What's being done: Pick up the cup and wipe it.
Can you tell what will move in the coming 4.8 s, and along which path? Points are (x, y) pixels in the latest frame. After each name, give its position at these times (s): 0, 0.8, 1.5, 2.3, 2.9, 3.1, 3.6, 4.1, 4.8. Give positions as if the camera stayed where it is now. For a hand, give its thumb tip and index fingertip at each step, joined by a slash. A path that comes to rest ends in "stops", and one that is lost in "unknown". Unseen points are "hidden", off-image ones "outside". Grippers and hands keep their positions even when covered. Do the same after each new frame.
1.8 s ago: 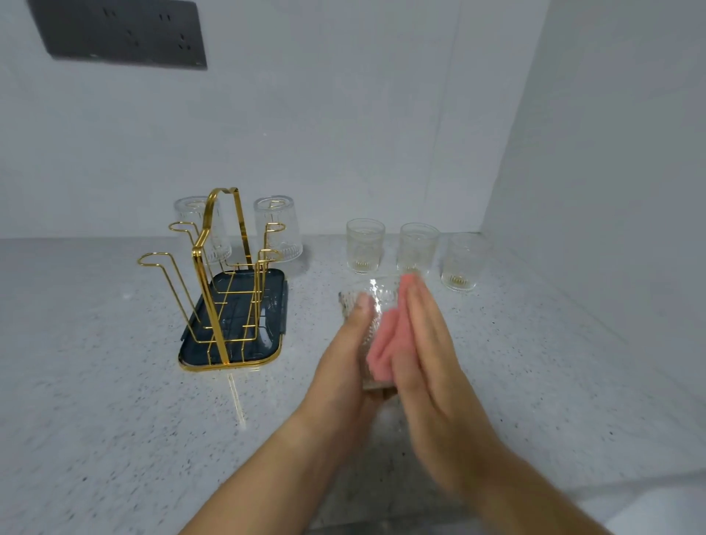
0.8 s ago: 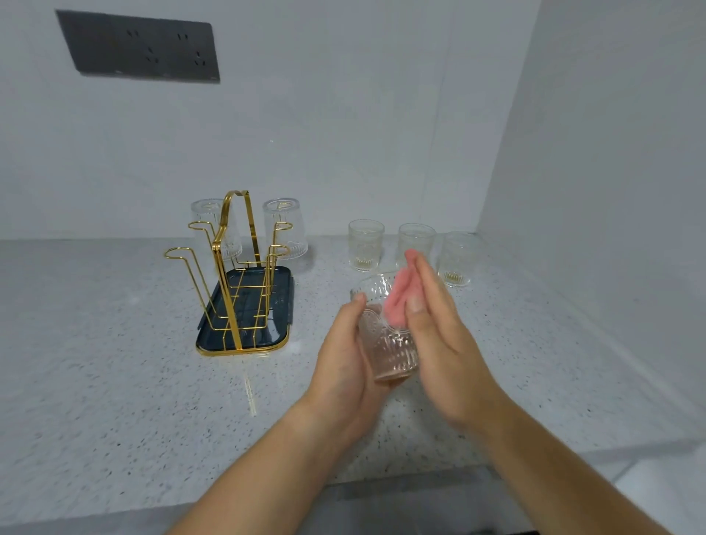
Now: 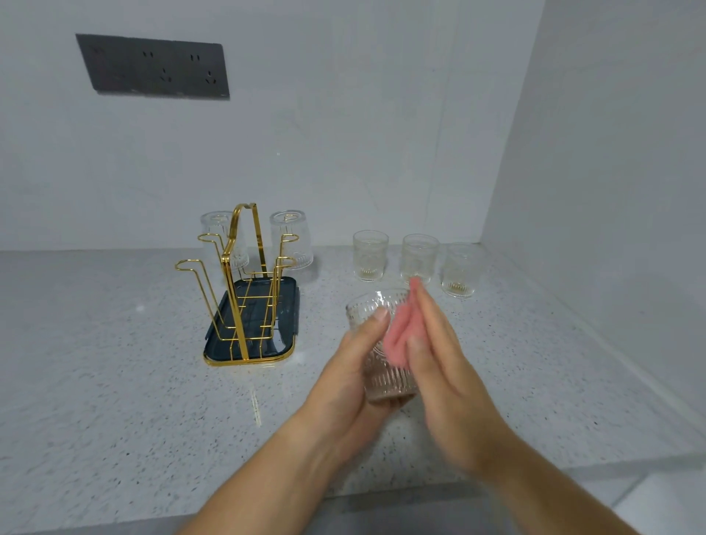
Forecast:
clear patterned glass cup: (383, 345) (395, 369) (399, 391) (388, 357) (391, 361) (396, 363) (398, 376) (408, 351) (390, 361)
pink and green cloth: (403, 329) (405, 315) (390, 392) (371, 359) (375, 358) (373, 370) (396, 370) (390, 358) (389, 366)
left hand: (396, 307)/(415, 308) (387, 330)/(412, 339) (413, 353)/(422, 363) (363, 309)/(373, 348) (354, 308)/(363, 351) (362, 301)/(394, 374) (382, 343)/(383, 356) (374, 313)/(414, 374) (353, 313)/(378, 363)
right hand: (412, 328)/(409, 280) (423, 290)/(397, 323) (412, 449)/(374, 386) (368, 411)/(347, 388) (383, 387)/(351, 369) (384, 405)/(356, 385) (402, 394)/(366, 387) (404, 354)/(381, 381) (394, 393)/(375, 382)

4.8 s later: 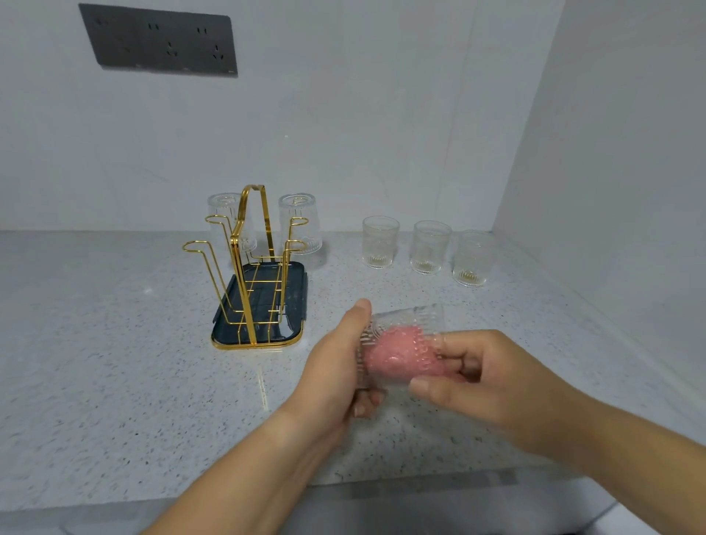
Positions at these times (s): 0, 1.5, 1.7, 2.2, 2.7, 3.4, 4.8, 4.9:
clear patterned glass cup: (404, 349) (416, 362) (403, 348) (381, 339) (391, 336) (399, 345) (406, 326) (402, 328)
pink and green cloth: (404, 354) (435, 357) (433, 329) (438, 329) (445, 339) (436, 342) (456, 322) (452, 332)
left hand: (366, 298)/(391, 350) (400, 332)/(406, 349) (381, 323)/(391, 338) (368, 322)/(368, 330) (378, 324)/(372, 316) (382, 306)/(414, 343) (407, 309)/(409, 313) (395, 309)/(403, 314)
right hand: (409, 382)/(389, 370) (431, 380)/(420, 369) (439, 338)/(435, 329) (457, 317)/(446, 346) (445, 325)/(450, 370) (426, 329)/(440, 370) (452, 309)/(444, 336) (442, 318)/(435, 342)

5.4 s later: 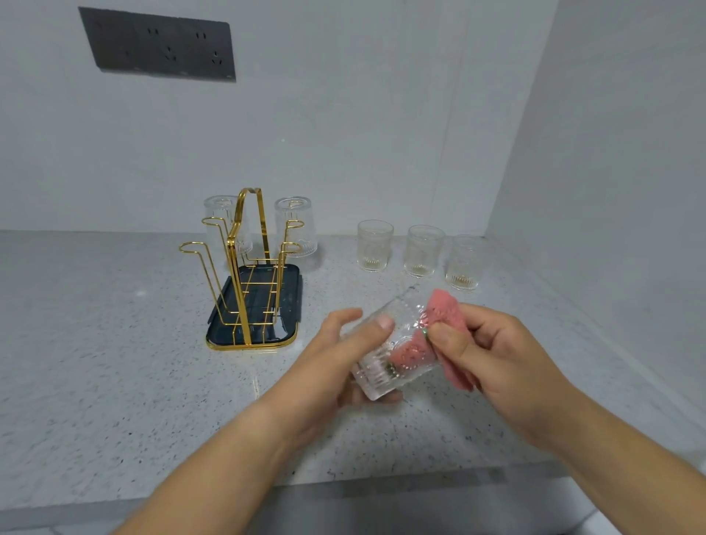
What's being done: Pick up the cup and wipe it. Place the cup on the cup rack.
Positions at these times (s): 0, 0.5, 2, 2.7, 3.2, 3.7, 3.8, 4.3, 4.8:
clear patterned glass cup: (392, 343) (396, 334) (373, 312) (369, 299) (378, 312) (369, 321) (371, 330) (382, 337) (330, 237)
pink and green cloth: (438, 335) (440, 329) (428, 320) (411, 356) (428, 318) (442, 342) (473, 339) (467, 373) (483, 358)
left hand: (395, 320)/(384, 313) (422, 355)/(379, 289) (400, 315)/(386, 289) (407, 324)/(365, 294) (423, 339)/(373, 301) (416, 350)/(364, 306) (417, 358)/(369, 313) (421, 372)/(381, 320) (349, 278)/(307, 213)
right hand: (426, 322)/(432, 356) (426, 305)/(428, 355) (443, 294)/(391, 313) (431, 312)/(377, 305) (443, 302)/(385, 297) (451, 315)/(419, 329) (477, 312)/(452, 320) (467, 334)/(455, 328) (375, 227)/(327, 227)

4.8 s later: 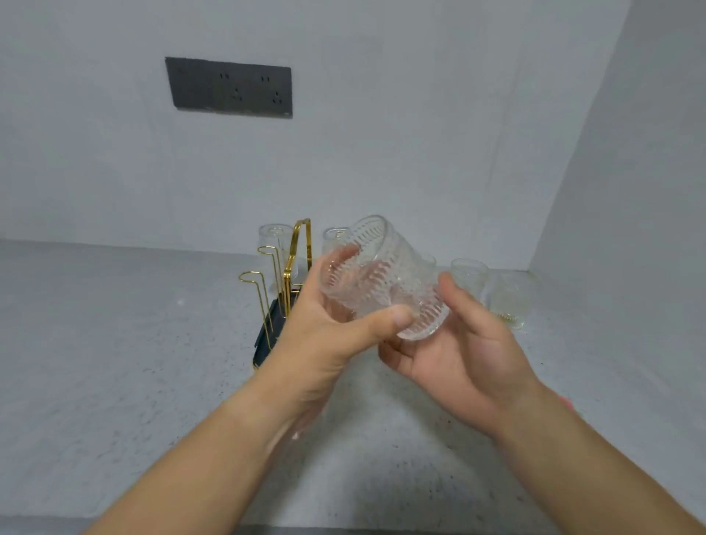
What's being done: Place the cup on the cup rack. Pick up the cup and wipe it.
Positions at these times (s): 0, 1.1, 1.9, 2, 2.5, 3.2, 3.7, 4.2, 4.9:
clear patterned glass cup: (385, 278) (266, 234) (270, 269) (270, 270) stops
clear patterned glass cup: (427, 261) (427, 261) (427, 261) (427, 261) (427, 261) (427, 261) (427, 261) (415, 274) (428, 321)
left hand: (410, 327)/(365, 255) (264, 241)/(254, 213) (268, 283)/(257, 253) (269, 284)/(257, 254) (265, 283)/(255, 257) (314, 193)/(311, 177) (427, 276)/(391, 263) (416, 256)/(414, 264) (448, 317)/(422, 297)
right hand: (434, 274)/(384, 270) (240, 213)/(257, 188) (255, 257)/(260, 224) (255, 258)/(262, 225) (245, 255)/(260, 228) (443, 266)/(445, 262) (435, 265)/(438, 267) (427, 265)/(429, 262) (497, 321)/(478, 315)

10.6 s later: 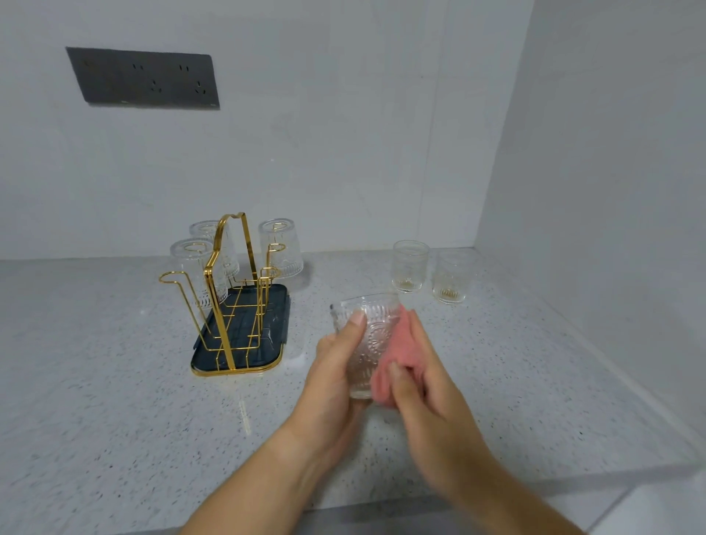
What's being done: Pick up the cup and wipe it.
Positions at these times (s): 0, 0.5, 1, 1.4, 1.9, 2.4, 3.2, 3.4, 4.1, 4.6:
pink and green cloth: hidden hidden (429, 306) (394, 318) (386, 348) (383, 422) (355, 382) (366, 389) (364, 379) (362, 396)
clear patterned glass cup: (368, 344) (368, 341) (380, 365) (370, 366) (381, 367) (395, 400) (386, 377) (395, 382) (391, 371) (390, 391)
left hand: (369, 310)/(383, 324) (356, 313)/(393, 320) (372, 339)/(401, 349) (360, 335)/(390, 340) (378, 334)/(406, 339) (402, 373)/(409, 375) (352, 326)/(386, 384) (360, 325)/(398, 384) (350, 312)/(411, 373) (371, 332)/(391, 401)

